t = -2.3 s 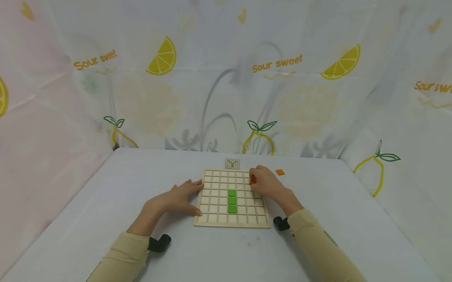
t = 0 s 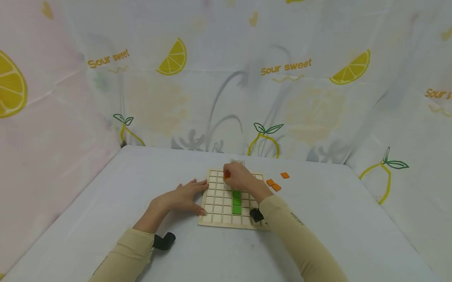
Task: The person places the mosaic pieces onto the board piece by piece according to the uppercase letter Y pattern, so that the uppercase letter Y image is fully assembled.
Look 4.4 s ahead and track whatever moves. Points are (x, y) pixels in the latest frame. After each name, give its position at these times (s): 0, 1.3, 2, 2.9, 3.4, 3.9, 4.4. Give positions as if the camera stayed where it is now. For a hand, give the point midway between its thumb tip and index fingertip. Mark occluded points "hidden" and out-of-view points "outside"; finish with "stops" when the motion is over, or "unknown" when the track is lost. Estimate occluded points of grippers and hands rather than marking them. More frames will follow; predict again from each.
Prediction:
right hand: (223, 179) (218, 181) (218, 182) (221, 182) (229, 181) (238, 181) (246, 182)

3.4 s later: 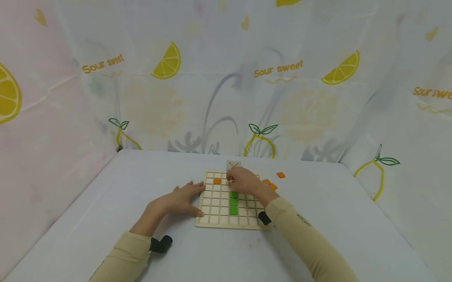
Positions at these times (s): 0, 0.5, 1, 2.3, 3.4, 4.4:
right hand: (226, 182) (235, 182) (242, 182) (259, 183) (261, 184) (263, 184)

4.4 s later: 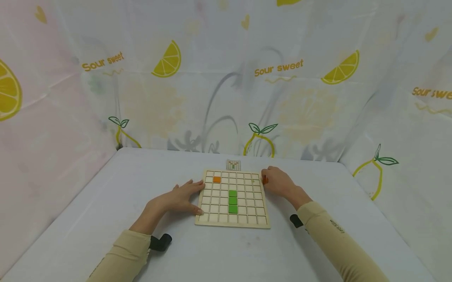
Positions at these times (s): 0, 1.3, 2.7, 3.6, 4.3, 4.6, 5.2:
orange square mosaic tile: (265, 179) (258, 180) (246, 181) (233, 182) (228, 184) stops
right hand: (262, 183) (255, 184) (242, 185) (229, 187) (224, 189) stops

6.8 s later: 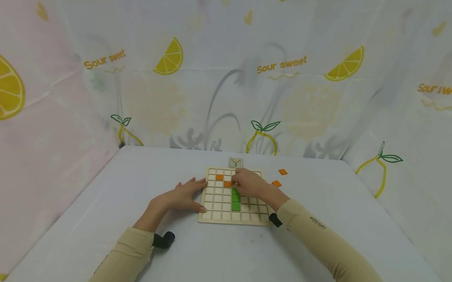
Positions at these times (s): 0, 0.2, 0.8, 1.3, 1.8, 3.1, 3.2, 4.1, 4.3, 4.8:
orange square mosaic tile: (283, 172) (283, 172) (283, 172) (283, 172) hidden (283, 172) (283, 172) (281, 172) (280, 172) (271, 172)
right hand: (230, 185) (234, 184) (245, 183) (256, 180) (266, 176) (276, 174) (276, 174) (279, 179) (277, 178) (268, 177)

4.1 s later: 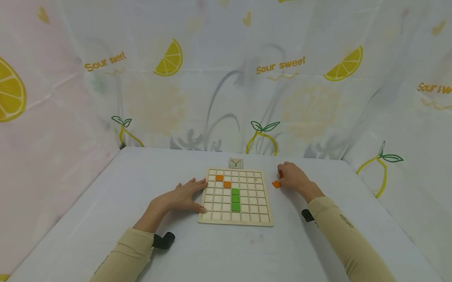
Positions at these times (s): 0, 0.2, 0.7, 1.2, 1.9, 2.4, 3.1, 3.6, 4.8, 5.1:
orange square mosaic tile: (280, 172) (279, 173) (271, 172) (262, 175) (250, 180) (246, 182) (243, 185) stops
right hand: (279, 179) (277, 178) (268, 178) (257, 179) (245, 183) (242, 187) (239, 188) (239, 188) (248, 188) (251, 188)

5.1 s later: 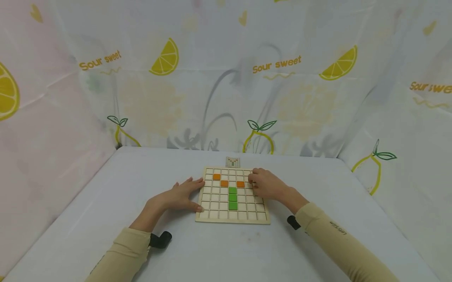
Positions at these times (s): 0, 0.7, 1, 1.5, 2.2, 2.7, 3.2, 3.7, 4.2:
orange square mosaic tile: hidden hidden hidden hidden (274, 182) (275, 182) (273, 181) (267, 180) (263, 178)
right hand: (248, 187) (257, 188) (259, 188) (265, 186) (270, 184) (272, 186) (269, 184) (263, 184) (259, 182)

